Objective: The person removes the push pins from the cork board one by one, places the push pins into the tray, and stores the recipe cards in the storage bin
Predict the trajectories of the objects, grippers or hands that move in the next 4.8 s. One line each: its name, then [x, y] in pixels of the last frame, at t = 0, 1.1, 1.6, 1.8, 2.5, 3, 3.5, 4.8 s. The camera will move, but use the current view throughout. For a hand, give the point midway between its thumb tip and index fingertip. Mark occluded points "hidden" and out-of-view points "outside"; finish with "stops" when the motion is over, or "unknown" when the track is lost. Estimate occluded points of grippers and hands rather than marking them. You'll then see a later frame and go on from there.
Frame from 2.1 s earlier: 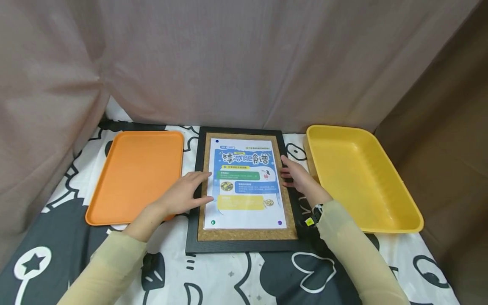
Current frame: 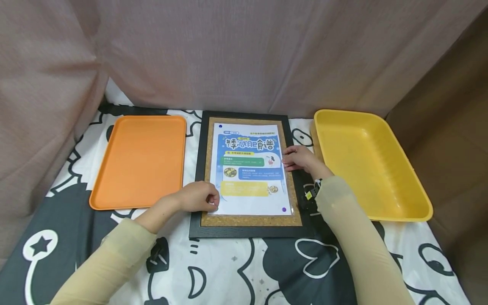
green push pin: hidden [216, 208] [217, 197] [215, 191] [203, 169] [192, 160] [184, 152] [164, 144]
left hand: [225, 208] [224, 206] [225, 194] [223, 190] [212, 167] [201, 160] [191, 152] [171, 143]

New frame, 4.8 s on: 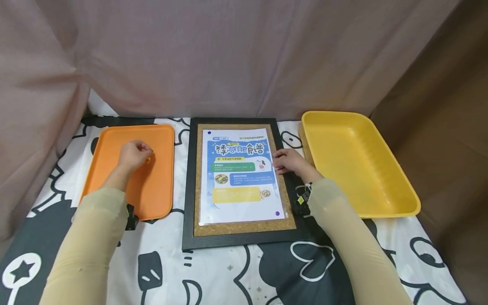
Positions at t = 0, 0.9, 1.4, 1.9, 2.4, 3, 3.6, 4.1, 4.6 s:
left hand: [160, 152] [159, 153] [181, 148] [225, 161] [259, 183] [281, 202] [285, 211] stops

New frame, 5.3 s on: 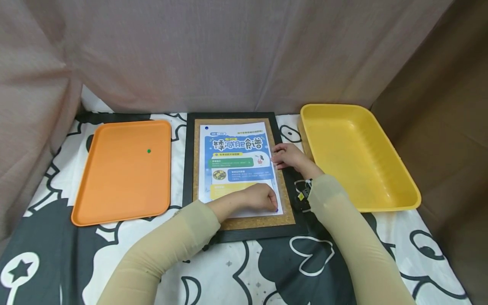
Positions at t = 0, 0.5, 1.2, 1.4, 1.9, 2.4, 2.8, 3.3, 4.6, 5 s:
purple push pin: [275, 209] [268, 197] [246, 176] [238, 173] [221, 167] [205, 164] [192, 161] [174, 160] [149, 163] [149, 163]
left hand: [283, 209] [275, 197] [253, 177] [246, 173] [229, 167] [213, 164] [199, 161] [181, 160] [156, 162] [156, 163]

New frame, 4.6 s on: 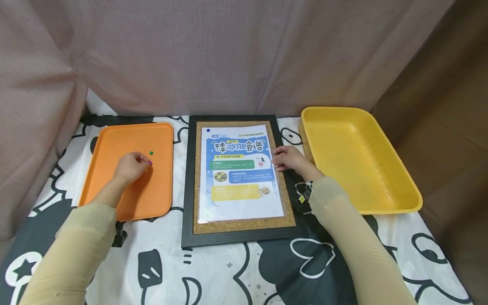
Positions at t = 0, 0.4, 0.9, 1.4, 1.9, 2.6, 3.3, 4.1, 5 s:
blue push pin: [209, 130] [209, 130] [209, 130] [209, 130] [209, 130] [208, 130] [209, 129] [200, 138] [185, 142]
left hand: [158, 164] [158, 164] [158, 152] [185, 134] [205, 129] [216, 132] [217, 134] [207, 136] [193, 142]

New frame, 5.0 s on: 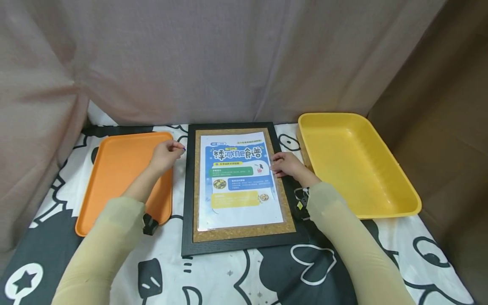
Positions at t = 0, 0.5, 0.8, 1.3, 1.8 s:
blue push pin: [185, 150] [178, 154] [173, 157] [170, 163] [169, 163]
left hand: [192, 150] [186, 154] [181, 157] [178, 161] [177, 162]

